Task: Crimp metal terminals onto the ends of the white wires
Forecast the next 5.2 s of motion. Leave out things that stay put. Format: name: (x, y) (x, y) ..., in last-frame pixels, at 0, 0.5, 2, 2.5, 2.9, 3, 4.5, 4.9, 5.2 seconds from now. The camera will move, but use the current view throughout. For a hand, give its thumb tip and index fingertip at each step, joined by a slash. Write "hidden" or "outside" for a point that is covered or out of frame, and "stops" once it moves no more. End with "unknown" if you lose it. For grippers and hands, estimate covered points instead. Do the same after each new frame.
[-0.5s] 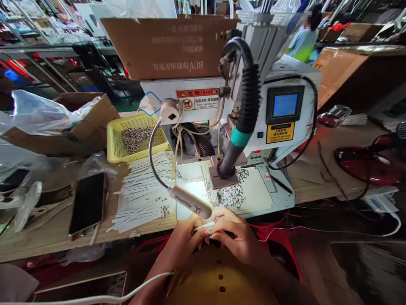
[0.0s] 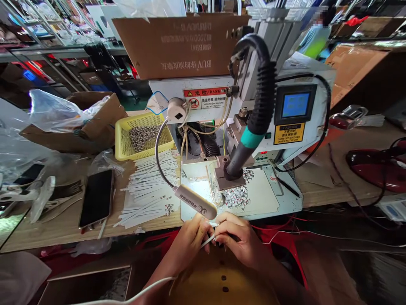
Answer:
white wire: (210, 238) (211, 231) hidden hidden (216, 199) (216, 200) hidden hidden hidden
right hand: (216, 236)/(213, 244) (219, 236)/(214, 242) (220, 192)/(228, 201) (221, 193)/(225, 199) (224, 198)/(224, 206) (225, 201)/(223, 207) (246, 198)/(245, 202) (243, 199)/(243, 202) (244, 199)/(241, 199)

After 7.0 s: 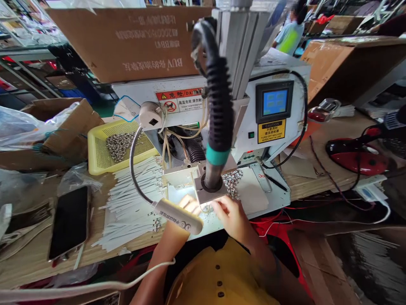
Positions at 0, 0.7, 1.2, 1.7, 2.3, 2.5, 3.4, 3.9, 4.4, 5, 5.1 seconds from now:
right hand: (213, 206)/(215, 215) (239, 197)/(240, 198) (237, 200)/(237, 205) (210, 199)/(216, 207) (210, 201)/(217, 206) (210, 200)/(216, 206) (235, 192)/(235, 191) (234, 201)/(230, 202) (211, 198)/(217, 208) stops

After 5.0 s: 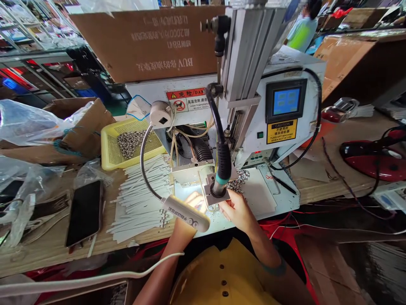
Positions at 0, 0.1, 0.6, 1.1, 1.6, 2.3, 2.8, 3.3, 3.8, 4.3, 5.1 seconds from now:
small metal terminal: hidden hidden hidden hidden hidden hidden (245, 201) (243, 202) (223, 203) hidden hidden
right hand: (216, 199)/(222, 206) (216, 199)/(222, 206) (217, 198)/(224, 208) (221, 197)/(229, 211) (247, 197)/(245, 200) (248, 199)/(247, 198) (247, 200)/(247, 204) (245, 200)/(245, 203) (226, 200)/(224, 206) (217, 198)/(223, 209) (217, 198)/(222, 207)

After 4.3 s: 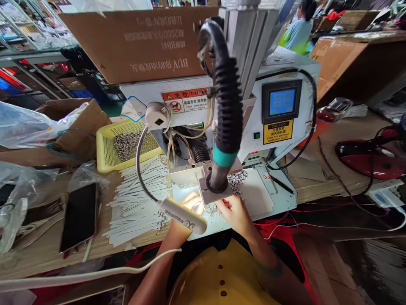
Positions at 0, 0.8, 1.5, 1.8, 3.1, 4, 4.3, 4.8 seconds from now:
left hand: (201, 203)/(196, 218) (204, 202)/(200, 217) (207, 202)/(208, 214) (204, 201)/(207, 212) (155, 211)/(158, 210) (177, 199)/(185, 199) (142, 198)/(150, 194) (139, 198)/(144, 195)
right hand: (215, 199)/(221, 210) (215, 199)/(220, 208) (215, 199)/(221, 210) (215, 200)/(219, 207) (244, 183)/(242, 183) (222, 203)/(223, 211) (225, 209)/(227, 217) (226, 218)/(227, 224)

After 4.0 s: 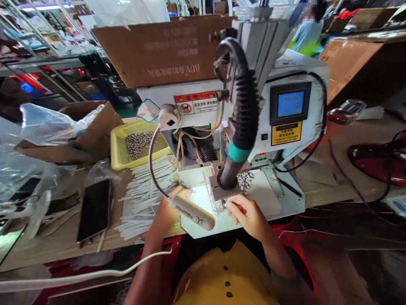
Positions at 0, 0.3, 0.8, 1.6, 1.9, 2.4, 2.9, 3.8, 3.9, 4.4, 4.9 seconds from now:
white wire: hidden hidden hidden (115, 200) (120, 199) (112, 201) (93, 236) (226, 264) (233, 256) hidden hidden
white wire: hidden hidden hidden hidden hidden (113, 208) (101, 229) (181, 273) (199, 279) hidden hidden
left hand: (184, 197)/(192, 198) (152, 195)/(158, 191) (148, 195)/(153, 192) (124, 198)/(125, 195) (125, 212)/(128, 202) (99, 214)/(111, 209) (106, 237)/(111, 249) (188, 267)/(200, 254) (205, 276)/(214, 267) (144, 205)/(149, 199) (153, 178)/(158, 179)
right hand: (228, 203)/(229, 211) (231, 209)/(232, 217) (232, 218)/(232, 224) (227, 231)/(223, 233) (226, 231)/(222, 233) (228, 231)/(224, 233) (220, 252)/(214, 253) (224, 261)/(217, 265) (216, 267)/(209, 269) (230, 239)/(224, 234) unknown

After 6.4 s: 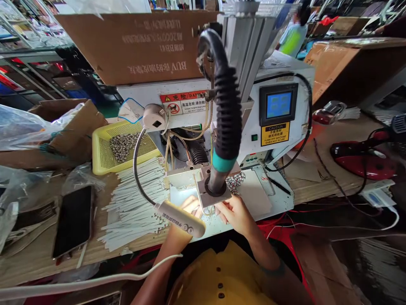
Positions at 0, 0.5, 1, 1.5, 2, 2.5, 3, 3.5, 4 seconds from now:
left hand: (205, 207)/(205, 214) (206, 205)/(202, 218) (204, 205)/(197, 218) unknown
right hand: (215, 201)/(218, 210) (213, 202)/(219, 209) (214, 203)/(218, 208) (229, 198)/(228, 205) (244, 184)/(243, 184) (246, 185)/(245, 183) (245, 188)/(239, 184) (214, 201)/(219, 210) (213, 202)/(219, 210)

